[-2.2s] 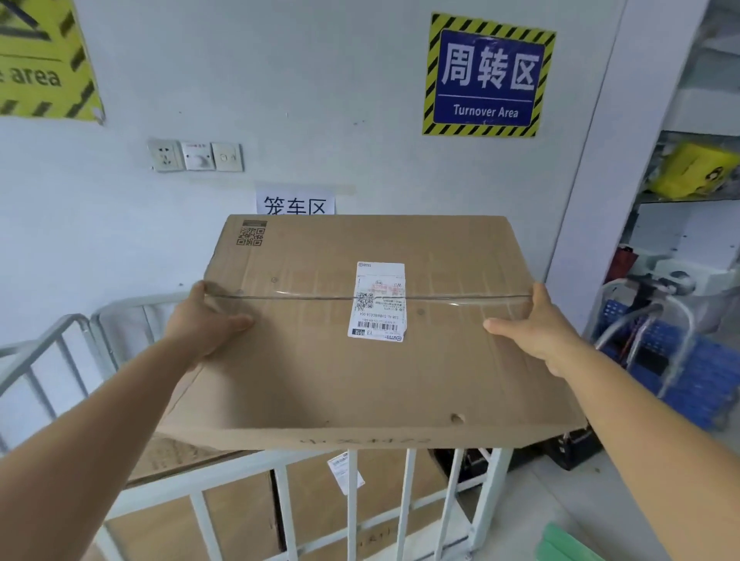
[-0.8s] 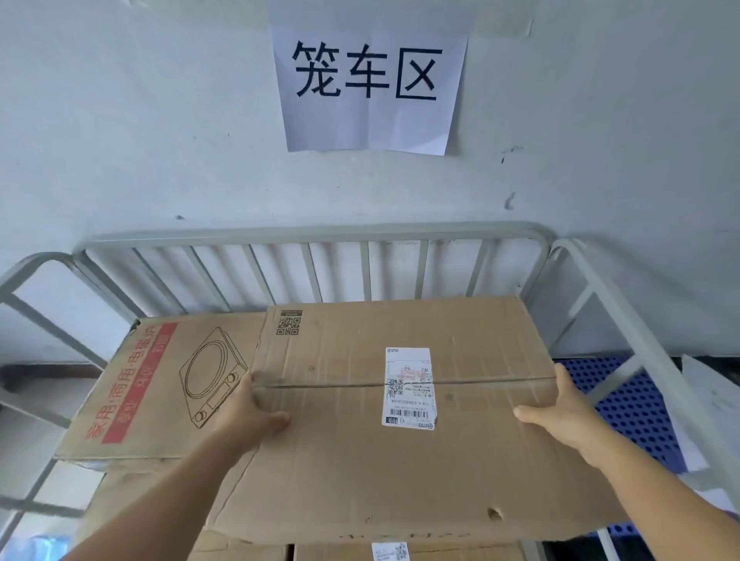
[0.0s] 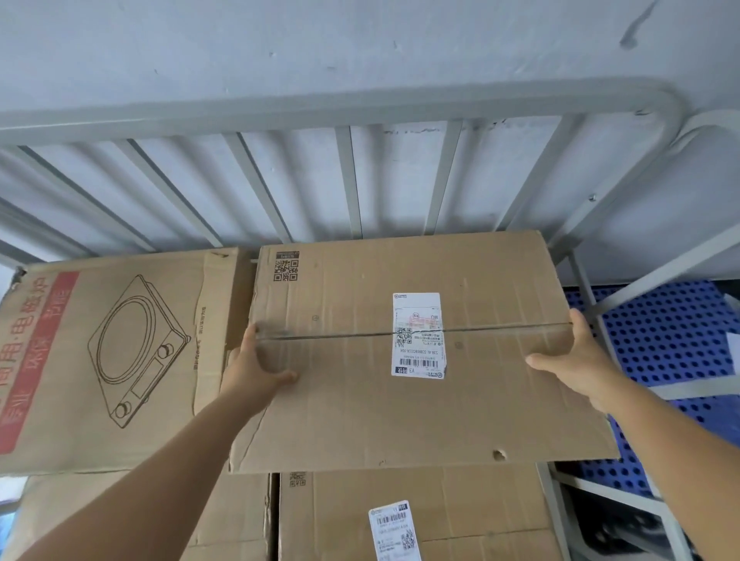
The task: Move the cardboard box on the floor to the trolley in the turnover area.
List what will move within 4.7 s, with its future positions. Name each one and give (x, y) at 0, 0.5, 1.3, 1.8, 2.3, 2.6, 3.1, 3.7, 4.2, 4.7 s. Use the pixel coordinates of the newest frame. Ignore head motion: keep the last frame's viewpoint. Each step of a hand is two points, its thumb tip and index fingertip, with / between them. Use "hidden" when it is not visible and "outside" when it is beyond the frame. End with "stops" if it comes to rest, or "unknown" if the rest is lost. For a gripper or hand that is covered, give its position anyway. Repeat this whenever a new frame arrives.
large cardboard box with QR code and white label: (416, 350) (415, 338) (427, 426) (427, 426) (427, 426) (427, 426) hidden hidden hidden hidden
left hand: (296, 374)/(255, 323) (300, 362)/(262, 316) outside/(423, 443) unknown
right hand: (526, 357)/(573, 307) (520, 343)/(566, 297) outside/(631, 439) unknown

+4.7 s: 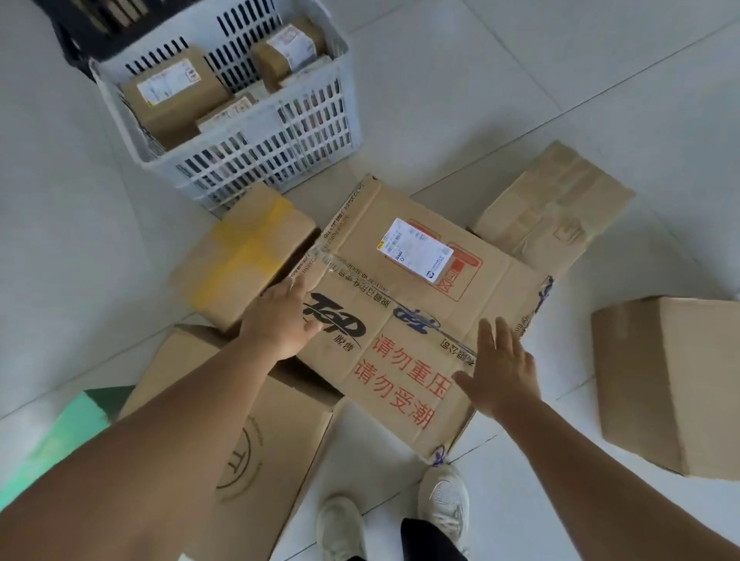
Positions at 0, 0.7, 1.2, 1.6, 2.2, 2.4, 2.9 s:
cardboard box with TOP logo and red lettering: (405, 315) (416, 308) (455, 330) (469, 337) (505, 277) (460, 169) hidden
left hand: (323, 317)/(302, 267) (345, 327)/(330, 260) (381, 330)/(351, 268) (386, 335)/(358, 277) (263, 324)/(152, 180) outside unknown
right hand: (451, 368)/(488, 313) (485, 369)/(517, 317) (511, 386)/(588, 351) (542, 393)/(616, 359) outside unknown

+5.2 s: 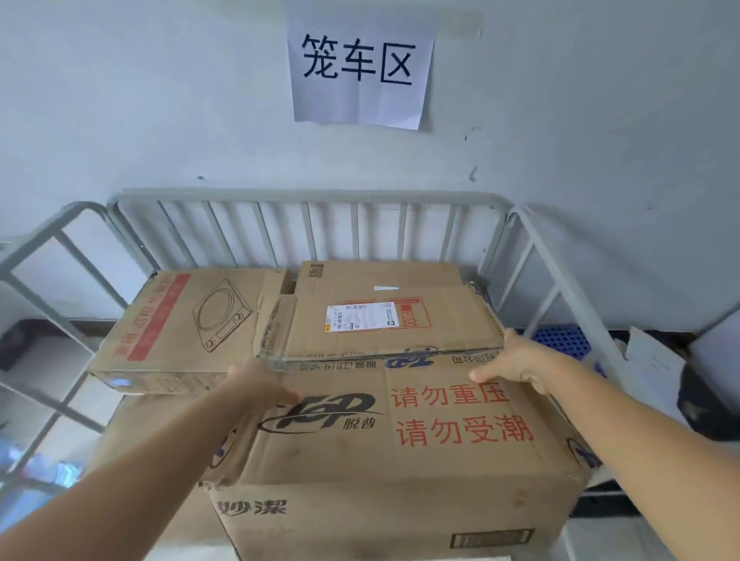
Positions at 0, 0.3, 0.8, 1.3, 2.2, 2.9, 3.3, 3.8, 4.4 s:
cardboard box with TOP logo and red lettering: (393, 405) (402, 432) (410, 455) (421, 463) (421, 476) stops
left hand: (301, 399)/(281, 387) (324, 419)/(291, 398) (342, 481)/(310, 432) (352, 489)/(322, 435) (420, 433)/(419, 374) outside outside unknown
right hand: (462, 387)/(491, 347) (466, 414)/(503, 371) (473, 465)/(512, 411) (478, 476)/(515, 424) (469, 449)/(500, 390) outside unknown

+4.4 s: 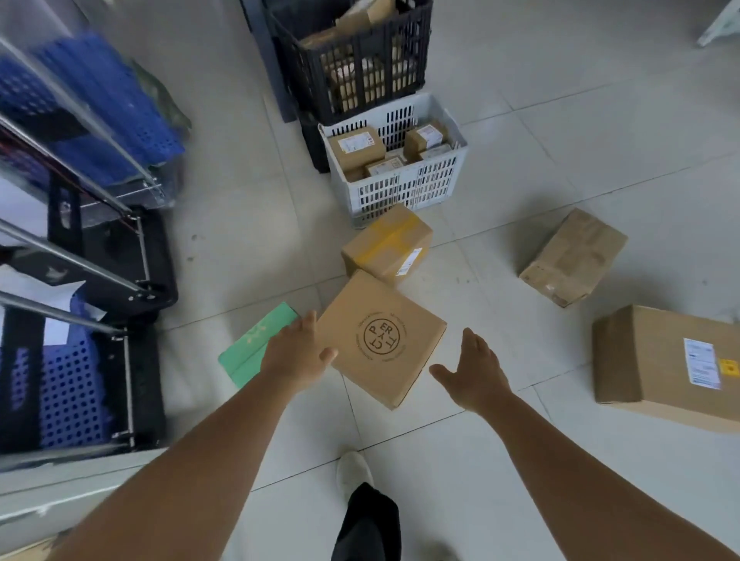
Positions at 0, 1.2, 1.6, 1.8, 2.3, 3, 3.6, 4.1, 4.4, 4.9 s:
cardboard box with round logo and pink tape: (379, 338) (383, 340) (382, 356) (383, 338) (359, 271) (288, 298) hidden hidden hidden hidden
left hand: (335, 343)/(309, 305) (375, 286)/(353, 270) (360, 293)/(338, 298) (354, 295)/(335, 296) (299, 253)/(277, 243) (52, 301)/outside unknown
right hand: (431, 363)/(470, 325) (436, 314)/(432, 330) (432, 322)/(446, 340) (427, 322)/(443, 331) (423, 268)/(445, 263) (451, 177)/(490, 104) unknown

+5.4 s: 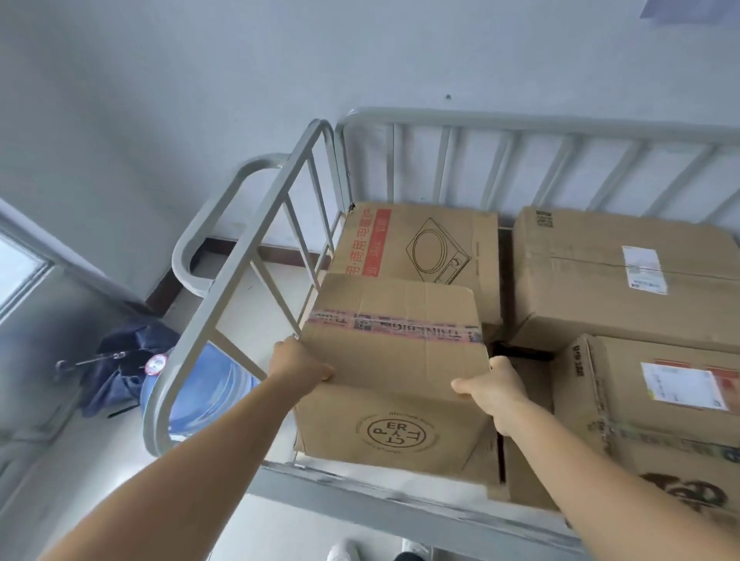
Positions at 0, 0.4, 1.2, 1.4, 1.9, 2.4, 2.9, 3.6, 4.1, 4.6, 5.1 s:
cardboard box with round logo and pink tape: (393, 370) (373, 375) (364, 358) stops
left hand: (331, 369)/(301, 353) (310, 396)/(286, 373) (352, 381)/(350, 328) (407, 382)/(418, 323) outside unknown
right hand: (454, 383)/(478, 373) (422, 409)/(447, 394) (415, 388)/(457, 361) (458, 392)/(514, 362) outside unknown

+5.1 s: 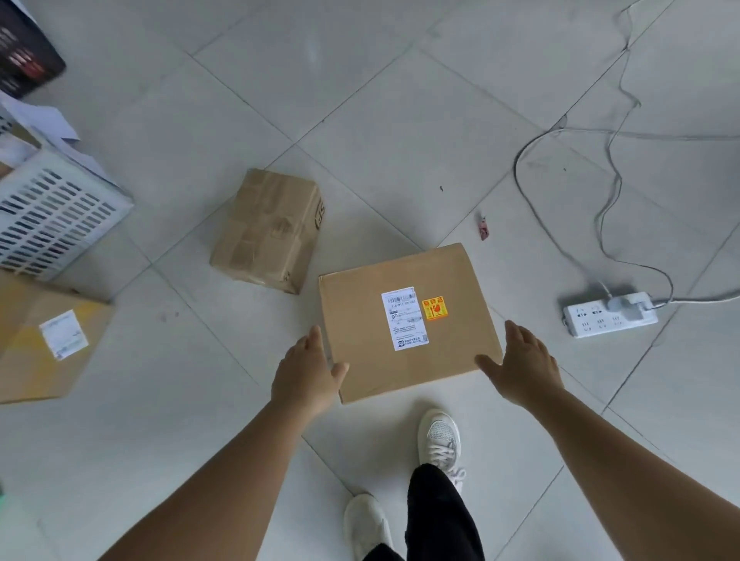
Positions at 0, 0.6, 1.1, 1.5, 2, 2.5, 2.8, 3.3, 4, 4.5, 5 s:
cardboard box with yellow fragile sticker: (408, 322) (407, 322) (391, 320) (300, 300) outside hidden hidden hidden hidden hidden hidden
left hand: (345, 355)/(311, 318) (364, 343)/(318, 315) (340, 353)/(291, 322) (201, 368)/(108, 330) unknown
right hand: (476, 352)/(512, 317) (447, 327)/(481, 299) (440, 322)/(477, 282) (377, 286)/(432, 211) outside unknown

